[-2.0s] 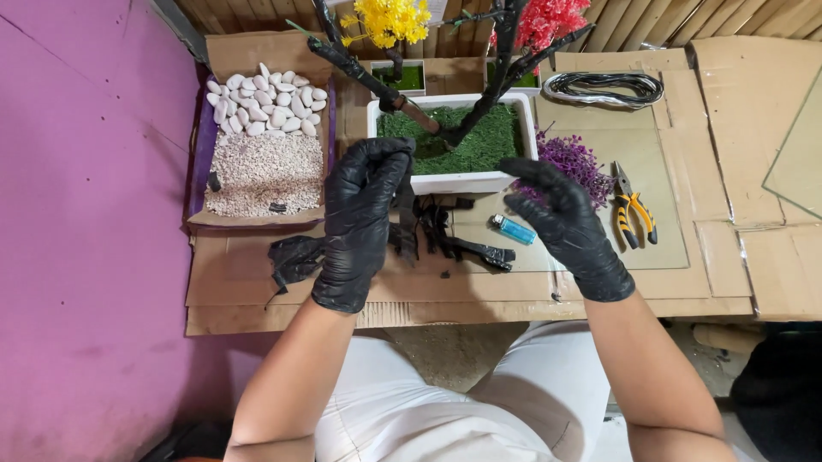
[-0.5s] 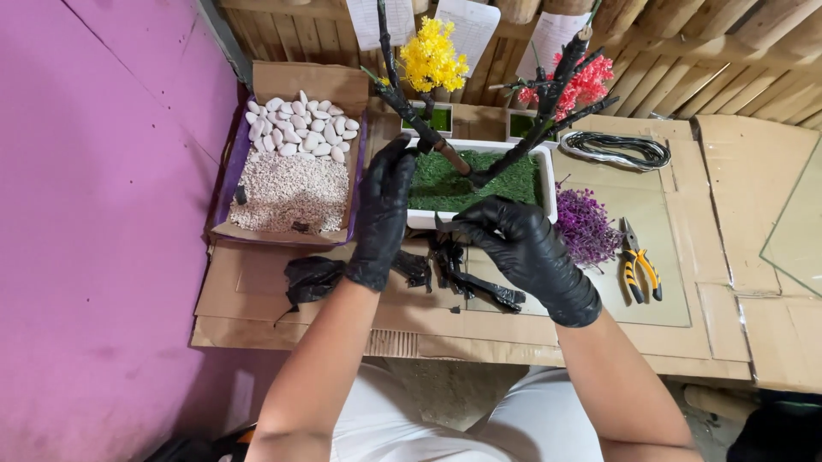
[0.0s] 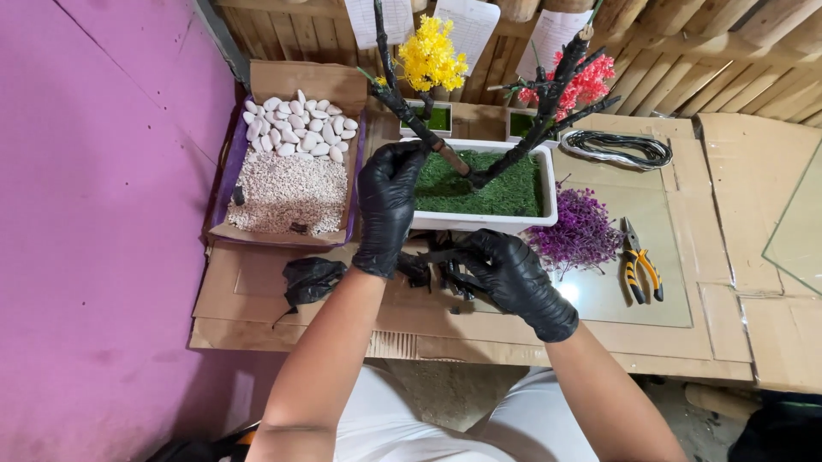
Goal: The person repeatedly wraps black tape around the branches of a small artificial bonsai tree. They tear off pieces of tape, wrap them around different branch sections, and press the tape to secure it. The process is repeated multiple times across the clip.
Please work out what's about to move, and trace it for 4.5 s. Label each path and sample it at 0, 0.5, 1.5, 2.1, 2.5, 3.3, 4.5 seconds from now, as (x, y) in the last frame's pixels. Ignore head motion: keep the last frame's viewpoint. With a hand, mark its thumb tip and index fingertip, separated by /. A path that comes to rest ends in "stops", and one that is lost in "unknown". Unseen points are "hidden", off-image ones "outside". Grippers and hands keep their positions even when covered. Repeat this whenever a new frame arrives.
blue lighter: (533, 274) (533, 274) (533, 274) (533, 274) (525, 267) (484, 190) (456, 152)
black tape strip: (438, 257) (432, 148) (425, 138) (432, 137) (432, 135) (429, 137) (423, 132)
left hand: (426, 148)/(419, 139) (428, 157)/(429, 164) (393, 144)/(394, 138) (441, 139)/(438, 128) stops
right hand: (452, 257)/(451, 248) (452, 211)/(459, 178) (428, 153)/(427, 152) (440, 144)/(444, 139) (525, 266)/(521, 252) (456, 196)/(468, 192) (442, 162)/(454, 157)

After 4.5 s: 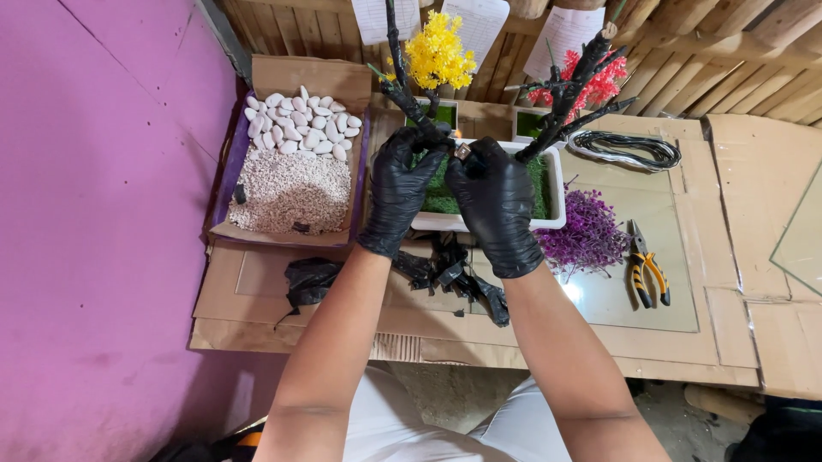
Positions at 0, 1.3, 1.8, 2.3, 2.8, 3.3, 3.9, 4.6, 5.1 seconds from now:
blue lighter: (465, 154) (488, 187) (479, 168) (518, 275) (520, 267) stops
black tape strip: (432, 133) (445, 144) stops
long black tape strip: hidden hidden hidden hidden (469, 273) (509, 272) (520, 284) (508, 303) (512, 342)
left hand: (451, 143)/(444, 132) (402, 173)/(406, 153) (399, 267)/(391, 255) (402, 270)/(408, 266) (398, 271)/(406, 267) (422, 278)/(428, 270) (503, 306)/(503, 302) (462, 315)/(469, 312) (481, 291)/(494, 269)
right hand: (451, 164)/(463, 159) (467, 193)/(473, 190) (455, 168)/(468, 161) (507, 283)/(509, 261) (470, 274)/(476, 257) (511, 274)/(512, 266) (573, 254)/(562, 238) (585, 273)/(582, 260) (520, 319)/(510, 299)

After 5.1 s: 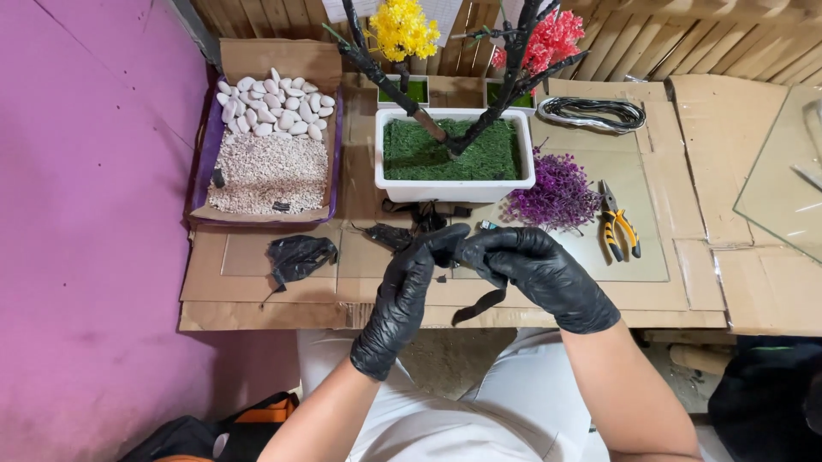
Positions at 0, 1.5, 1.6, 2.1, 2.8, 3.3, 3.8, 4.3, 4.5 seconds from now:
long black tape strip: (478, 282) (432, 207) (430, 198) (428, 167) (414, 106) (411, 104) (419, 100) stops
left hand: (445, 236)/(458, 217) (422, 206)/(422, 198) (420, 199)/(420, 188) (415, 169)/(417, 153) (382, 123)/(393, 106) (391, 128)/(395, 116) (391, 128)/(395, 114) (402, 132)/(398, 120) (399, 127)/(398, 117)
right hand: (486, 262)/(474, 243) (438, 208)/(435, 204) (434, 196)/(431, 193) (437, 163)/(436, 158) (435, 100)/(425, 93) (429, 89)/(420, 79) (433, 90)/(426, 79) (424, 97)/(428, 87) (410, 83)/(415, 85)

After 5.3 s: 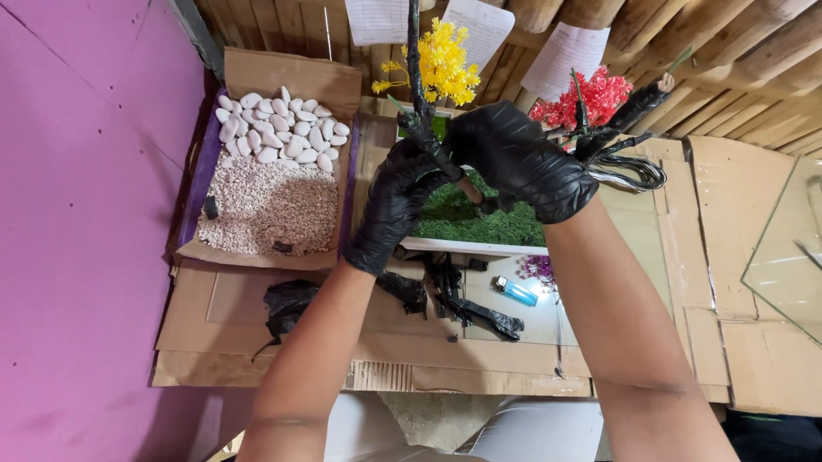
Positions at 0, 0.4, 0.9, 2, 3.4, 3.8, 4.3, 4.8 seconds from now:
long black tape strip: (448, 163) (444, 160) (448, 168) (433, 185) (458, 188) (459, 182) (462, 172) (467, 179)
left hand: (427, 163)/(449, 151) (450, 171)/(453, 167) (461, 176)/(457, 161) (457, 183)/(449, 166) (460, 177)/(455, 170) (466, 184)/(464, 170) (459, 177)/(454, 168) (460, 179)/(461, 171)
right hand: (459, 144)/(449, 143) (459, 144)/(442, 145) (481, 169)/(475, 116) (429, 199)/(427, 199) (480, 206)/(467, 199) (489, 187)/(478, 179) (499, 177)/(493, 150) (493, 211)/(505, 177)

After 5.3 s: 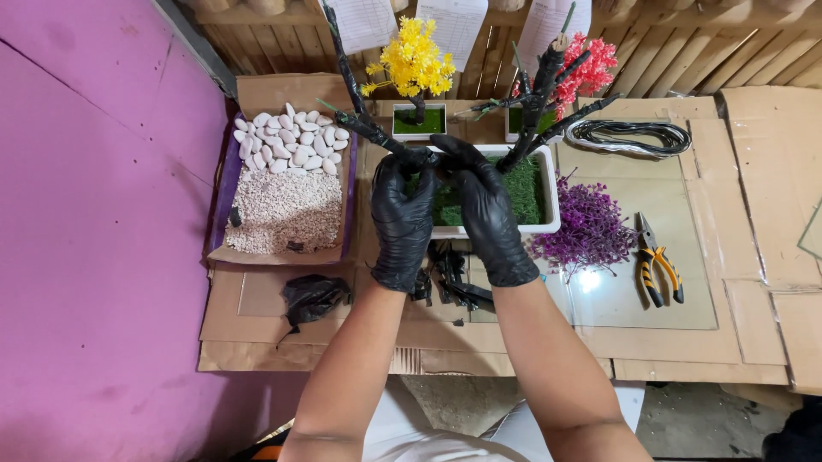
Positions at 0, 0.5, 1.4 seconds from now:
right hand: (450, 164)/(437, 132) (433, 138)/(433, 124) (428, 145)/(422, 135)

